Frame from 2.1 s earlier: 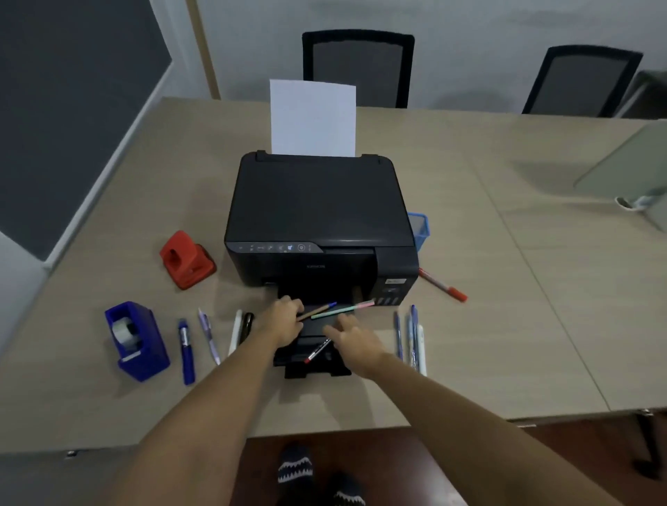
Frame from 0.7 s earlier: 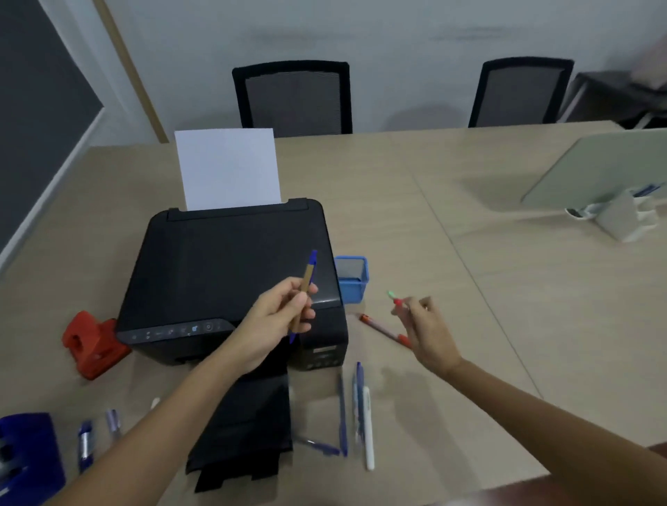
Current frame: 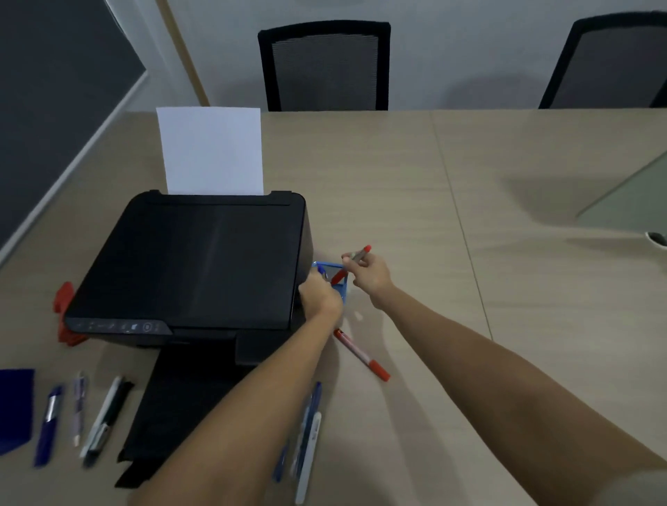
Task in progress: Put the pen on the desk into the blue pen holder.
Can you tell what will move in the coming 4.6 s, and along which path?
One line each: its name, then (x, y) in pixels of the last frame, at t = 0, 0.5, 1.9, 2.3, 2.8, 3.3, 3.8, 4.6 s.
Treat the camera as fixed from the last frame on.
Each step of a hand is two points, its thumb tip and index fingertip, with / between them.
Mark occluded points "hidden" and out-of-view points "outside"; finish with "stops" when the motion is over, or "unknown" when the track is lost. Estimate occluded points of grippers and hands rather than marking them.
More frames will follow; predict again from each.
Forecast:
blue mesh pen holder: (331, 280) (326, 279) (331, 276) (331, 276) (331, 276) (347, 278) (359, 277) (356, 276)
orange-red capped pen: (362, 355) (362, 355) (329, 411) (344, 398) (392, 267) (370, 247) (407, 253) (368, 265)
white pen: (308, 457) (308, 457) (308, 457) (341, 445) (363, 273) (359, 268) hidden hidden
slim blue pen: (281, 461) (281, 461) (292, 418) (264, 442) (318, 283) (334, 270) (346, 275) hidden
left hand: (324, 282)/(325, 277) (327, 284)/(329, 270) (293, 429)/(289, 434) (270, 442)/(270, 443) (323, 285)/(333, 286) (331, 269)/(332, 269) (352, 279)/(346, 272) (334, 327)/(338, 306)
right hand: (345, 259)/(343, 260) (352, 265)/(343, 262) (317, 435)/(323, 442) (335, 415)/(344, 425) (373, 261)/(372, 261) (362, 258)/(364, 262) (404, 241)/(397, 254) (397, 292)/(397, 298)

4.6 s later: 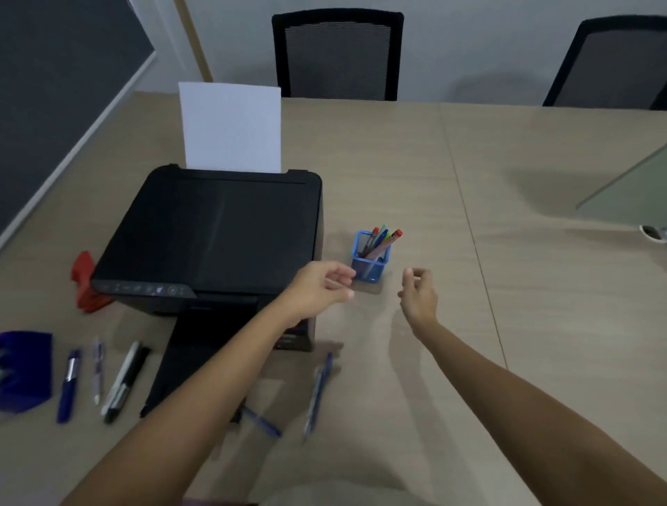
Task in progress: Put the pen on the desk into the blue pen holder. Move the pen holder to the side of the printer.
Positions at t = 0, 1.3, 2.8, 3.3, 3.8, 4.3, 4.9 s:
blue and clear pen: (318, 394) (375, 389) hidden hidden hidden hidden hidden
blue-capped ballpoint pen: (260, 420) (327, 377) hidden hidden hidden hidden hidden
thick blue marker: (69, 385) (69, 385) (69, 385) (69, 385) (69, 385) (65, 361) (77, 355)
light purple pen: (98, 370) (98, 370) (98, 370) (98, 370) (98, 370) (98, 370) (88, 354)
white pen: (120, 377) (120, 377) (120, 377) (120, 377) (120, 377) (120, 377) (126, 356)
black marker: (127, 384) (127, 384) (127, 384) (127, 384) (127, 384) (144, 385) (125, 361)
left hand: (349, 297)/(353, 278) (319, 391)/(318, 388) (346, 198)/(361, 204) (65, 178)/(98, 174) (42, 371)/(63, 368) (65, 381)/(71, 362) (73, 372)/(75, 372)
right hand: (407, 270)/(406, 277) (380, 366)/(383, 374) (418, 208)/(408, 218) (215, 167)/(219, 180) (96, 339)/(101, 334) (132, 368)/(148, 355) (122, 371)/(133, 371)

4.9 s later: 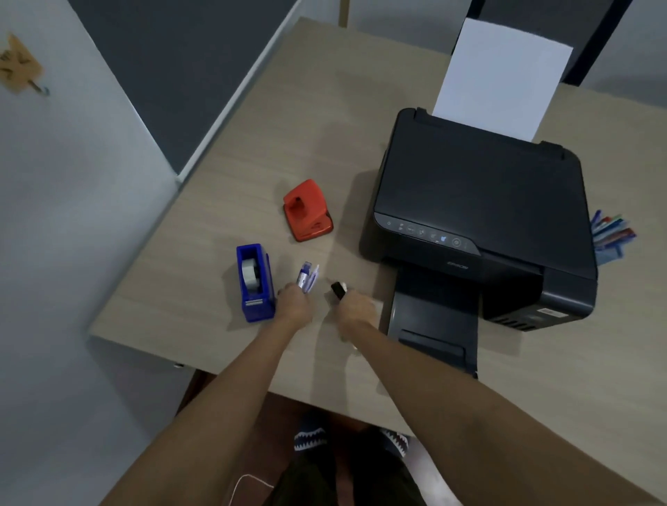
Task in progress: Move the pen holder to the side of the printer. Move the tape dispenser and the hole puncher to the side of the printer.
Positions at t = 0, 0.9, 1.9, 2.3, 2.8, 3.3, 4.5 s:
blue mesh pen holder: (607, 248) (607, 248) (611, 253) (621, 245) (622, 251) (604, 247) (587, 245)
thick blue marker: (302, 279) (659, 193) (598, 226) (598, 226) hidden hidden hidden
light purple pen: (312, 280) outside hidden hidden hidden hidden hidden
white pen: (345, 291) outside (624, 239) (624, 239) hidden hidden hidden
black marker: (342, 295) outside outside outside outside outside hidden
left hand: (306, 294)/(297, 294) outside (591, 220)/(579, 228) (593, 213)/(603, 220) (608, 229)/(625, 223) (586, 232)/(606, 230) (619, 133)/(579, 145)
right hand: (346, 304)/(346, 306) outside (657, 234)/(611, 233) (654, 231)/(624, 233) (637, 229)/(620, 221) (612, 249)/(592, 240) (646, 153)/(617, 152)

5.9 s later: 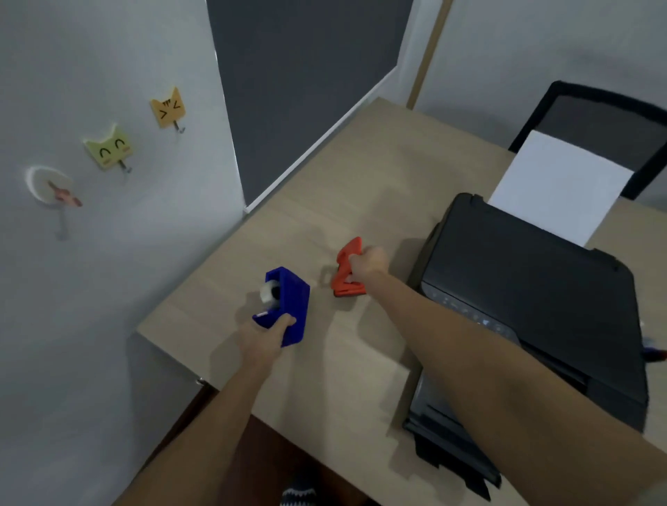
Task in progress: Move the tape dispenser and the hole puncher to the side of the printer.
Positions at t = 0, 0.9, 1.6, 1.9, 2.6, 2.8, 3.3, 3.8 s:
blue tape dispenser: (283, 305) outside outside (650, 419) (638, 400) (639, 400) outside outside
red hole puncher: (349, 268) outside outside outside (657, 373) (651, 372) (662, 378) (662, 378)
left hand: (293, 323)/(282, 316) outside outside/(646, 435) (659, 454)/(621, 410) (644, 433)/(607, 395) (654, 438)/(601, 395) outside (439, 298)/(420, 281)
right hand: (354, 262)/(350, 262) outside outside outside outside outside/(659, 381) outside (643, 402)/(624, 402)

